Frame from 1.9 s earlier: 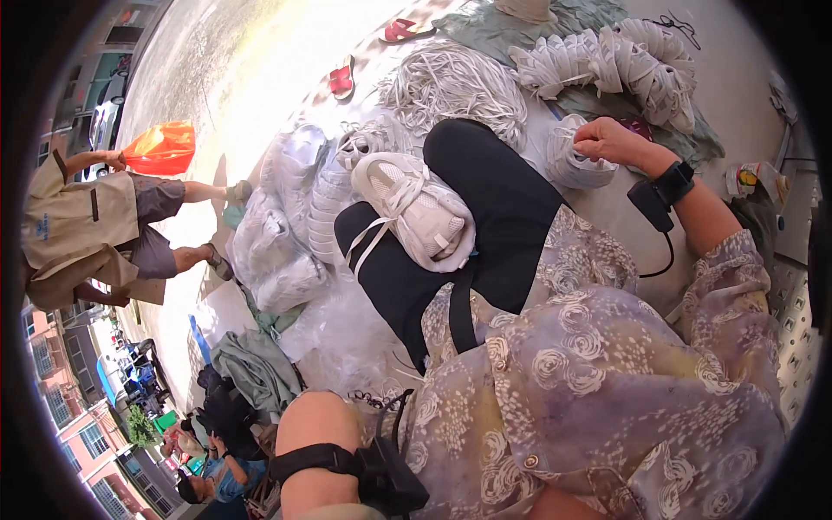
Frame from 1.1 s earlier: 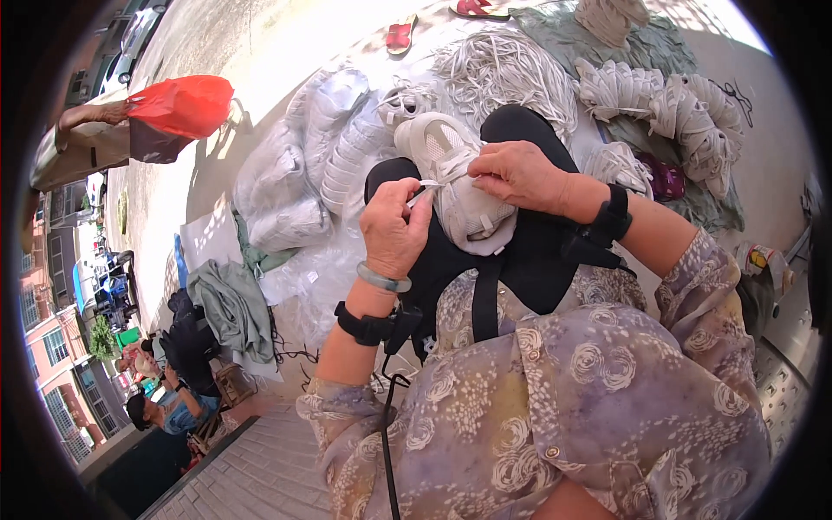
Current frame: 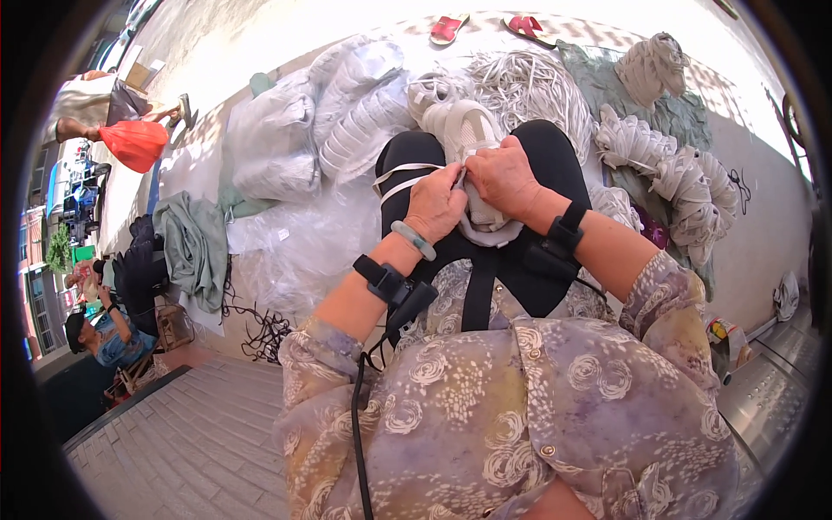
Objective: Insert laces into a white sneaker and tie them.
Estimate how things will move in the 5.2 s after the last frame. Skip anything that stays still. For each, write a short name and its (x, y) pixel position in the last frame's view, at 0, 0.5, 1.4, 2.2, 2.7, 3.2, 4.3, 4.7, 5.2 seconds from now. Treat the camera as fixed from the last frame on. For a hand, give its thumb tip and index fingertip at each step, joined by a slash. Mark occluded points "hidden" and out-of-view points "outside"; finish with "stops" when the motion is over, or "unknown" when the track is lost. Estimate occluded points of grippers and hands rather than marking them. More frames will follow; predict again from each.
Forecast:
flat white shoelace: (458, 165) (503, 168) (485, 167) (491, 180) (498, 175) (498, 163) (469, 176) (476, 169) (476, 177)
left hand: (458, 186)/(463, 165) (467, 195)/(461, 170) (466, 167)/(464, 156) (460, 160)/(463, 155) (498, 170)/(495, 166) (501, 171)/(492, 169) (333, 255)/(327, 258) (455, 185)/(450, 179) (418, 236)/(413, 251)
right hand: (473, 176)/(474, 174) (681, 219)/(685, 222) (527, 192)/(525, 176) (635, 263)/(639, 265) (506, 200)/(516, 166) (513, 177)/(513, 172) (514, 190)/(510, 156) (514, 190)/(514, 154) (509, 192)/(507, 158)

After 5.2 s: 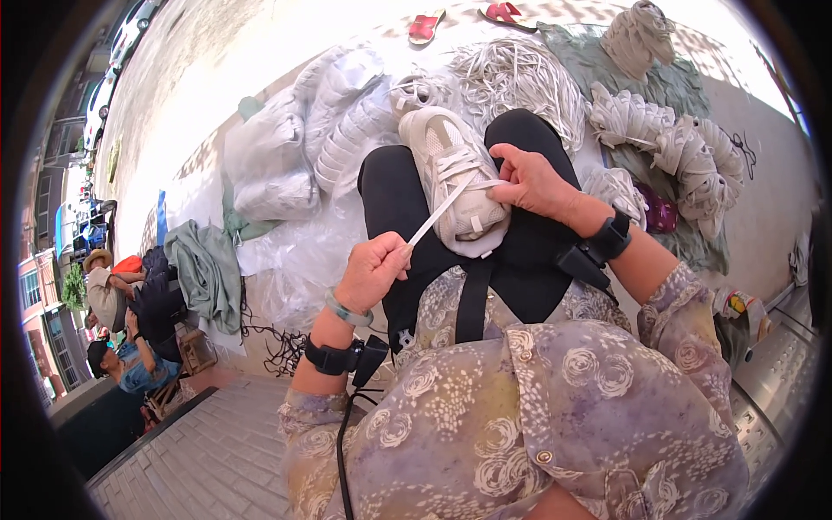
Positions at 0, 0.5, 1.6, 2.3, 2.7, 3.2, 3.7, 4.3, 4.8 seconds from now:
flat white shoelace: (460, 182) (458, 185) (453, 169) (465, 175) (459, 177) (463, 161) (464, 171) stops
left hand: (407, 249)/(405, 264) (413, 252)/(404, 263) (381, 181)/(375, 192) (283, 301)/(281, 299) (283, 303)/(286, 315) (430, 172)/(434, 185) (413, 179)/(422, 186) (426, 192)/(427, 199) (436, 187)/(432, 185)
right hand: (497, 192)/(493, 156) (506, 189)/(477, 169) (522, 169)/(515, 165) (719, 170)/(717, 161) (730, 177)/(728, 184) (487, 157)/(484, 164) (499, 154)/(495, 156) (498, 162)/(494, 157) (496, 167)/(506, 165)

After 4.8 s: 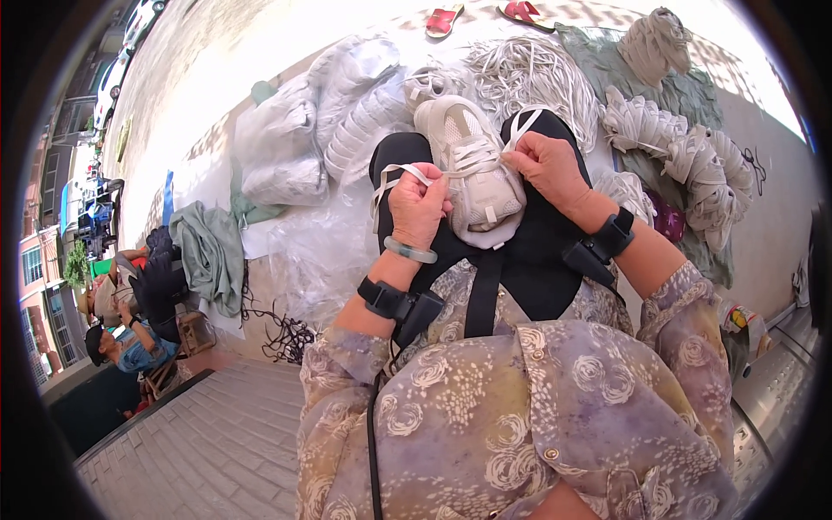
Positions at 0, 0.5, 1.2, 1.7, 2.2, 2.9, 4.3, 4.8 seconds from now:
flat white shoelace: (471, 162) (459, 158) (459, 157) (461, 159) (456, 151) (459, 153) (481, 160) (483, 167)
left hand: (445, 178)/(442, 175) (445, 165)/(441, 162) (456, 167)/(449, 162) (480, 208)/(460, 171) (458, 181)/(450, 168) (459, 190)/(457, 163) (451, 156)/(458, 174) (444, 143)/(454, 166)
right hand: (508, 161)/(518, 159) (486, 176)/(474, 162) (486, 179)/(477, 159) (481, 187)/(478, 181) (472, 171)/(472, 165) (498, 175)/(495, 172) (523, 175)/(521, 166) (581, 193)/(586, 197)

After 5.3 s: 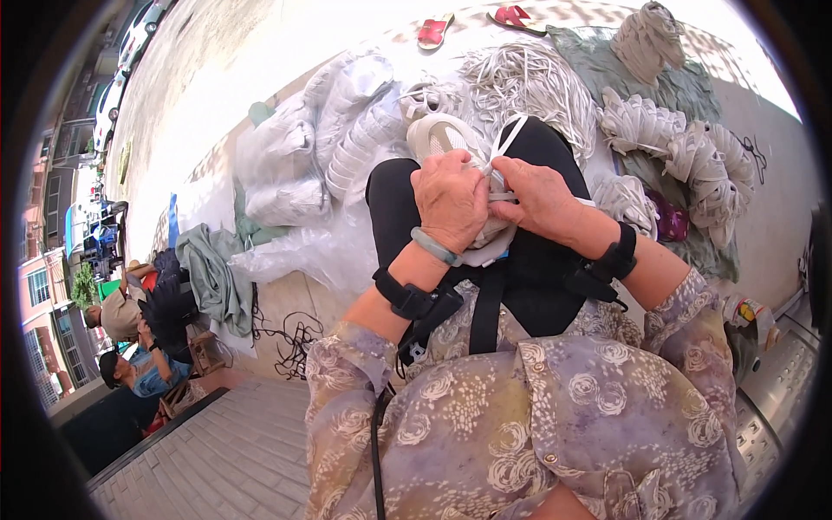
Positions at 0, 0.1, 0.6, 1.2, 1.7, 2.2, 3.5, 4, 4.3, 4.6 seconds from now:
white sneaker: (462, 182) (463, 183) (473, 182) (481, 186) (471, 191) (466, 186) (451, 198) (448, 192) (451, 190) (454, 186)
flat white shoelace: (494, 175) (494, 174) (500, 175) (461, 188) (468, 189) (469, 178) (470, 190) (468, 187) stops
left hand: (482, 183)/(480, 178) (480, 183)/(478, 177) (486, 187)/(482, 180) (320, 276)/(316, 273) (366, 241)/(357, 240) (452, 201)/(436, 203) (478, 211)/(466, 200) (468, 197)/(461, 187) (466, 189)/(457, 178) (472, 193)/(458, 180)
right hand: (493, 208)/(503, 175) (497, 203)/(504, 177) (506, 192)/(497, 184) (520, 197)/(506, 169) (506, 175)/(509, 161) (494, 164)/(492, 166) (500, 149)/(516, 160) (507, 198)/(490, 157) stops

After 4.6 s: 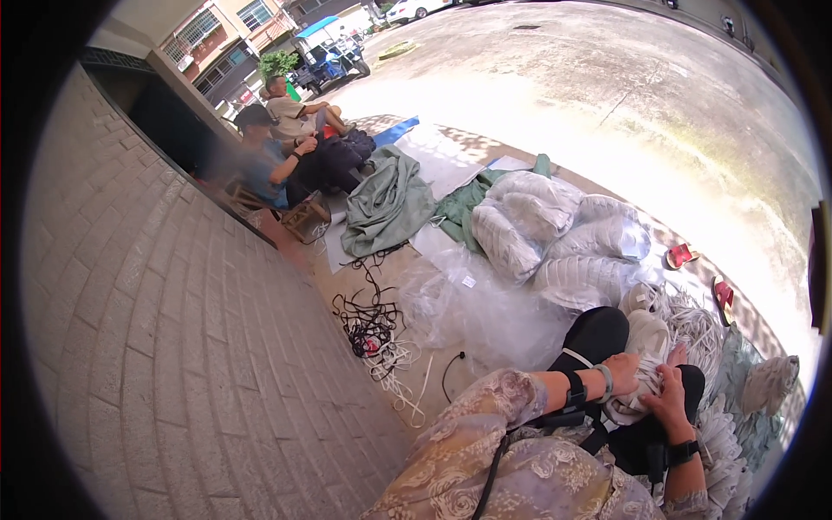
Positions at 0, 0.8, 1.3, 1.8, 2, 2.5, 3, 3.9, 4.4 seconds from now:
left hand: (631, 379)/(631, 364) (626, 347)/(631, 328) (632, 342)/(632, 331) (588, 250)/(570, 236) (555, 197)/(520, 181) (550, 341)/(540, 358) (554, 344)/(552, 345) (567, 331)/(569, 333) (560, 335)/(568, 346)
right hand: (645, 402)/(660, 369) (674, 380)/(685, 366) (677, 378)/(685, 368) (677, 378)/(683, 369) (678, 378)/(685, 369) (674, 378)/(683, 370) (678, 383)/(687, 376) unknown

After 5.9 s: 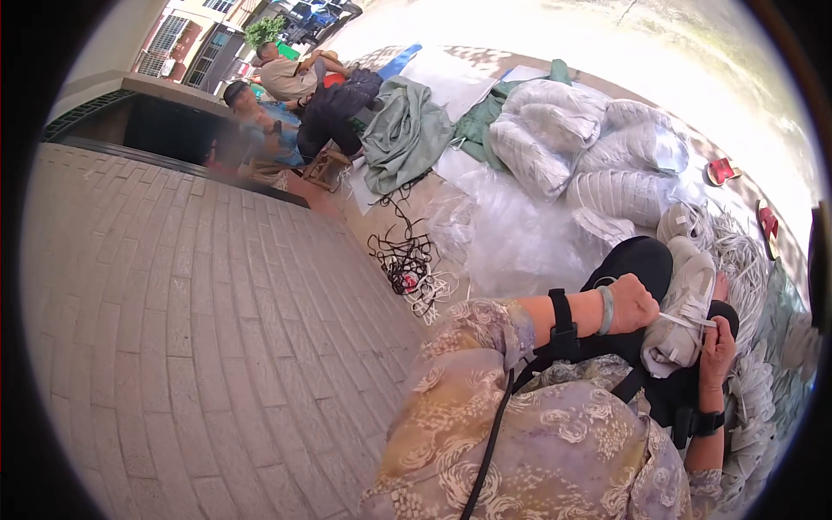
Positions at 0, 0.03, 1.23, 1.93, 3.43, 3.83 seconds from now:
white sneaker: (680, 312) (680, 314) (684, 321) (721, 342) stops
flat white shoelace: (684, 320) (682, 322) (692, 322) (732, 343) (718, 344) (754, 363)
left hand: (639, 316)/(637, 312) (635, 315)/(633, 311) (602, 247)/(617, 243) (651, 274)/(663, 269) (675, 410)/(678, 405) (751, 190)/(731, 224)
right hand: (715, 326)/(715, 320) (713, 327)/(714, 320) (690, 342)/(693, 343) unknown

